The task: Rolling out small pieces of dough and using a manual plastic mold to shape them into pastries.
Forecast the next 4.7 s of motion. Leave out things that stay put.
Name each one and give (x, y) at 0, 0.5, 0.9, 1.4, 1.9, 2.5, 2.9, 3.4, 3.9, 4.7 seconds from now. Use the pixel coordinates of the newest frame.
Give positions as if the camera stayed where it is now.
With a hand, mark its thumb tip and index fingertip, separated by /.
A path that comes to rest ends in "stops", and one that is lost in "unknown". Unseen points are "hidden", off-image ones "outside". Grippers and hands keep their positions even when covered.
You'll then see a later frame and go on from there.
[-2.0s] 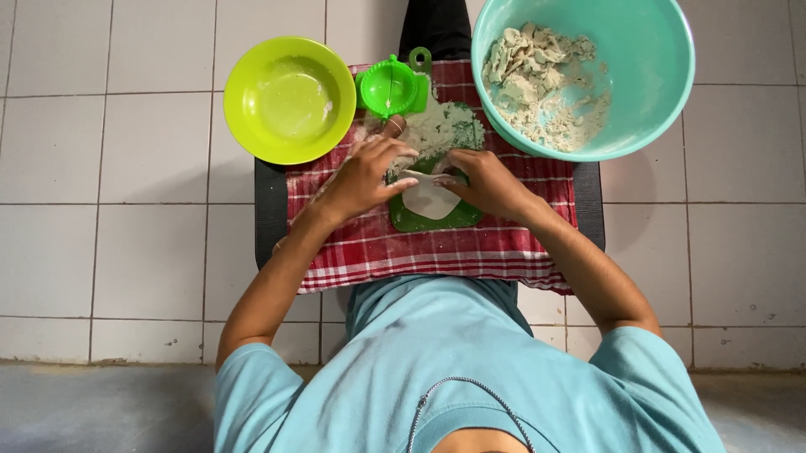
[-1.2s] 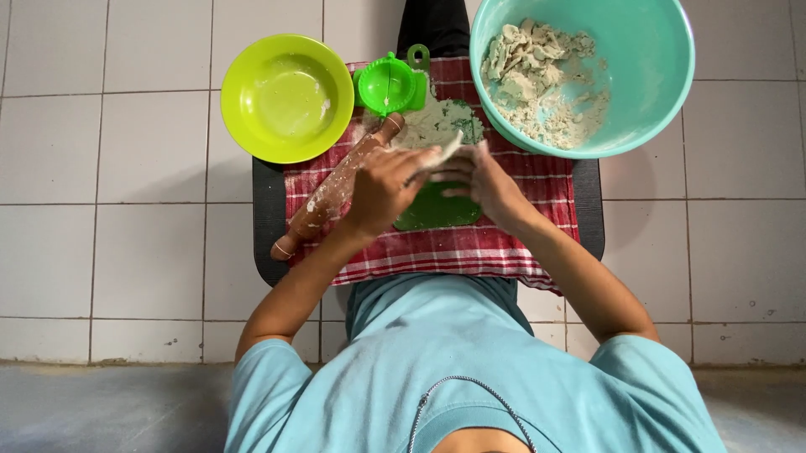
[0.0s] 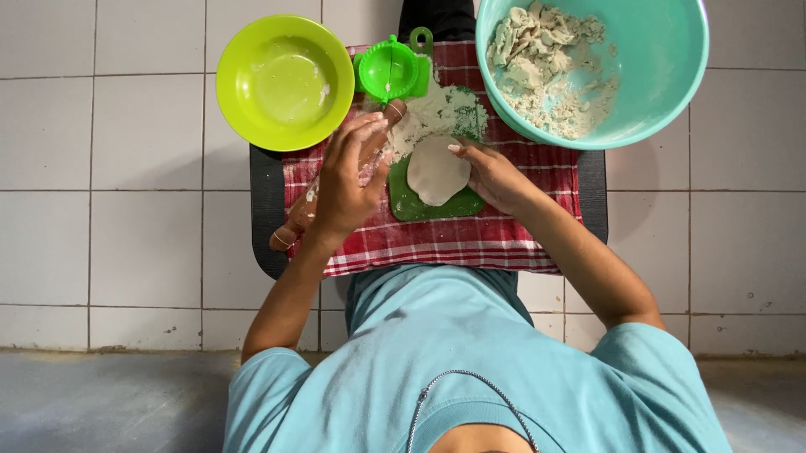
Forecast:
wooden rolling pin: (335, 176) (335, 176) (335, 169) (343, 178) (429, 199) (448, 191) (457, 182) (460, 171) (453, 163) (465, 163)
left hand: (389, 151)/(384, 121) (355, 158)/(347, 134) (348, 170)/(331, 139) (349, 197)/(336, 162) (424, 217)/(433, 180) (450, 206)/(444, 163) (454, 162)/(443, 138) (455, 129)/(446, 112) (446, 93)/(442, 68) (447, 154)/(455, 110)
right hand: (457, 147)/(451, 140) (451, 180)/(452, 143) (459, 165)/(464, 133) (445, 201)/(443, 158) (469, 216)/(460, 178) (476, 216)/(479, 180) (478, 209)/(482, 170) (483, 196)/(484, 161) (483, 188)/(493, 149) (491, 199)/(506, 168)

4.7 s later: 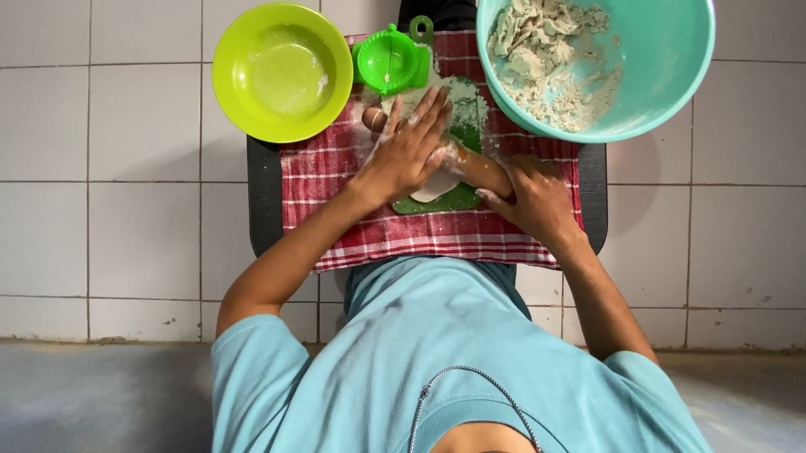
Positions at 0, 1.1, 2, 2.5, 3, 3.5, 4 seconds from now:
flat round piece of dough: (436, 184) (436, 184) (437, 167) (449, 168) (437, 167) stops
wooden rolling pin: (458, 160) (476, 142) (458, 183) (465, 174) (473, 145) (475, 137) (475, 139)
left hand: (442, 150)/(450, 105) (473, 112)/(474, 79) (444, 241)/(438, 173) (447, 204)/(449, 150) (466, 153)/(459, 87) (472, 138)/(456, 102) (469, 135)/(455, 114)
right hand: (486, 197)/(501, 165) (516, 167)/(540, 154) (498, 211)/(511, 175) (498, 197)/(513, 162) (513, 177)/(539, 147) stops

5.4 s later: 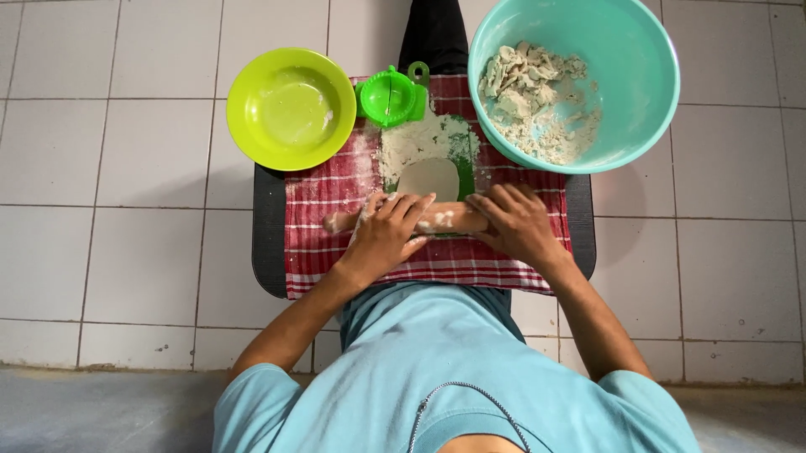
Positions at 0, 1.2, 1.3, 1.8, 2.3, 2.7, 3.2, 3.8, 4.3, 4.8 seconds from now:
flat round piece of dough: (428, 184) (428, 184) (425, 196) (423, 201) (423, 195) (425, 177) (420, 184) (417, 192) (433, 176) (433, 176)
wooden rolling pin: (426, 219) (341, 205) (340, 204) (332, 212) (332, 212) (332, 212) (332, 212) (332, 212) (336, 207) (410, 212)
left hand: (424, 240)/(428, 201) (361, 210)/(345, 173) (361, 209)/(342, 174) (381, 192)/(350, 148) (426, 187)/(421, 181) (414, 183)/(407, 156) (411, 170)/(400, 160) (387, 172)/(390, 165) (349, 228)/(327, 194) (405, 232)/(416, 198)
right hand: (475, 234)/(473, 200) (445, 178)/(449, 165) (448, 176)/(450, 167) (443, 179)/(438, 168) (443, 186)/(442, 163) (445, 177)/(448, 172) (447, 176)/(441, 177) (452, 182)/(450, 171) (455, 185)/(453, 165) (448, 231)/(441, 192)

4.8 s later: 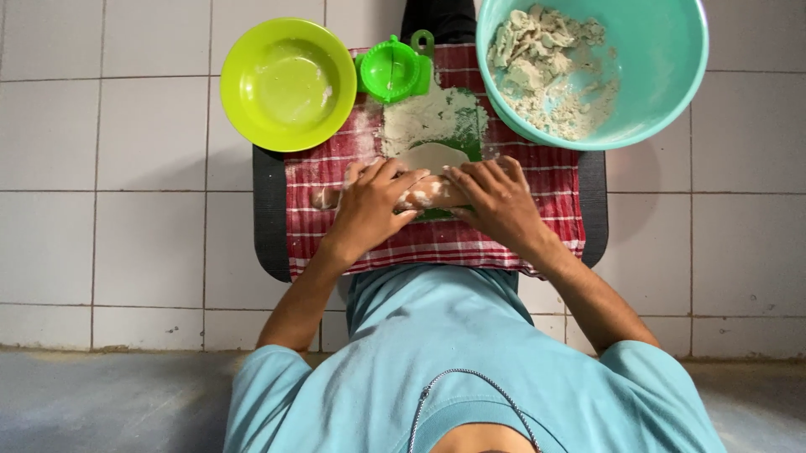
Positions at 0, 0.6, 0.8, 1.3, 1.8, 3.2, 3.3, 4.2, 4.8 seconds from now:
wooden rolling pin: (418, 193) (471, 171) (476, 156) (477, 144) (476, 137) (468, 175) (469, 166) (469, 175) (471, 178)
left hand: (412, 213)/(423, 177) (463, 158)/(457, 111) (476, 124)/(466, 81) (478, 111)/(474, 69) (454, 102)/(464, 89) (459, 206)/(443, 144) (465, 187)/(449, 125) (457, 212)/(446, 142) (457, 216)/(441, 149)
right hand: (457, 211)/(450, 171) (494, 196)/(508, 164) (507, 183)/(536, 155) (521, 169)/(547, 156) (534, 162)/(550, 155) (534, 166)/(540, 170) (535, 165)/(541, 166) (542, 165)/(541, 185) (545, 164)/(543, 185)

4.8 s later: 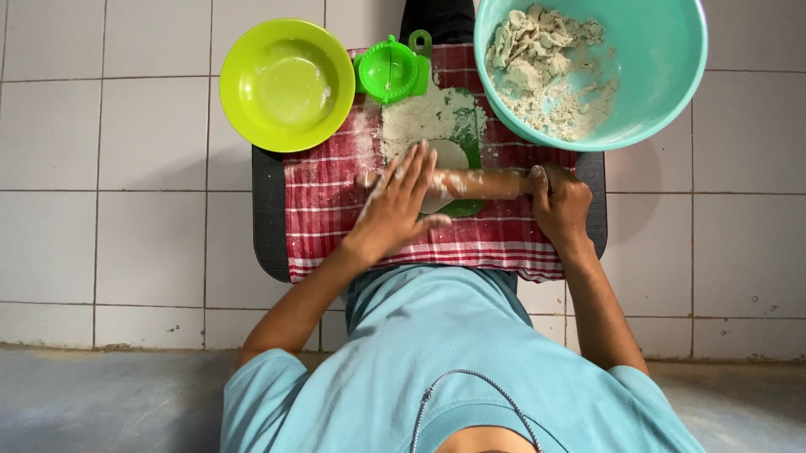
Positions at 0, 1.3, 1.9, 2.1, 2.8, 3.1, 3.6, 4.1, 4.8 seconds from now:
flat round piece of dough: (442, 166) (442, 166) (442, 166) (442, 166) (442, 166) (442, 166) (394, 181) (338, 171) (304, 127)
wooden rolling pin: (462, 184) (450, 199) (453, 178) (450, 192) (342, 184) (335, 179) (340, 179) (327, 183) (327, 183)
green plastic pastry mold: (392, 72) (392, 72) (392, 72) (392, 72) (392, 72) (392, 72) (392, 72) (392, 72) (378, 58)
left hand: (449, 221)/(433, 152) (435, 238)/(433, 180) (437, 204)/(442, 144) (437, 232)/(436, 175) (351, 201)/(333, 170) (347, 193)/(322, 168) (375, 176)/(327, 134) (400, 178)/(409, 173) (337, 150)/(353, 139)
right hand: (539, 168)/(537, 188) (437, 215)/(434, 180) (448, 199)/(449, 160) (465, 217)/(464, 176) (423, 191)/(456, 145) (429, 172)/(451, 130) (438, 175)/(436, 162) (400, 156)/(392, 149) (403, 40)/(409, 32)

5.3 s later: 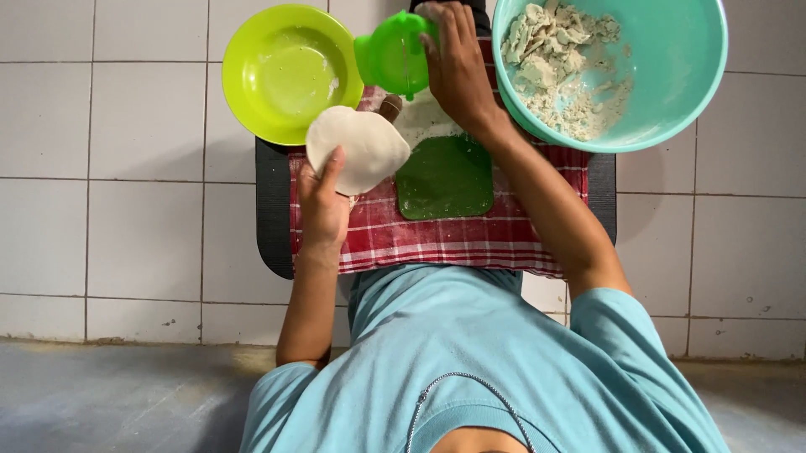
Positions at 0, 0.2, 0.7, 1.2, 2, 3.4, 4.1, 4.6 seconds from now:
flat round piece of dough: (356, 150) (347, 149) (369, 154) (437, 163) (460, 180) (463, 187) stops
green plastic pastry mold: (401, 54) (419, 67) (450, 178) (457, 197) (457, 197) (462, 194) stops
left hand: (338, 156)/(341, 139) (326, 154)/(327, 130) (346, 150)/(353, 139) (413, 162)/(420, 150) (428, 178)/(421, 161) (420, 208)/(410, 189) (426, 222)/(419, 203) (434, 223)/(430, 189)
right hand: (421, 32)/(423, 7) (435, 66)/(433, 35) (460, 147)/(449, 139) (470, 151)/(445, 158) (478, 168)/(474, 159) (482, 209)/(501, 172) (478, 237)/(497, 183) (480, 229)/(493, 182)

